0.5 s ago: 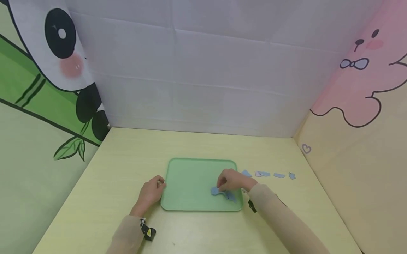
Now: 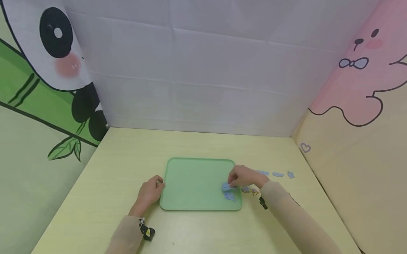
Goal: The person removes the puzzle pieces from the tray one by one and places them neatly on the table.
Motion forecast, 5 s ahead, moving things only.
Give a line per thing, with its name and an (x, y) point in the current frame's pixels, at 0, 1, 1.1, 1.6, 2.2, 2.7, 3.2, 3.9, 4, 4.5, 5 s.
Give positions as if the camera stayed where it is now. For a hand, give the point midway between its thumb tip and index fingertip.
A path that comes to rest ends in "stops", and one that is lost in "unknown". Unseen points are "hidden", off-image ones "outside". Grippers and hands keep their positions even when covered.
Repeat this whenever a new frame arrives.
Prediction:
long blue puzzle piece with red spot: (229, 187) (272, 187) (274, 189) (285, 196) stops
right hand: (224, 184) (266, 185) (269, 187) (280, 193) (277, 194) (274, 190) (252, 179) (229, 183) (227, 185) (223, 192) (223, 193)

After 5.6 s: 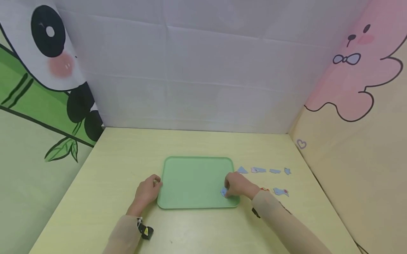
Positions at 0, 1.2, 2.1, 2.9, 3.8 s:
wide light blue puzzle piece: (225, 192) (251, 182) (290, 186) (298, 192) (296, 192)
right hand: (219, 191) (245, 177) (283, 182) (293, 190) (290, 191)

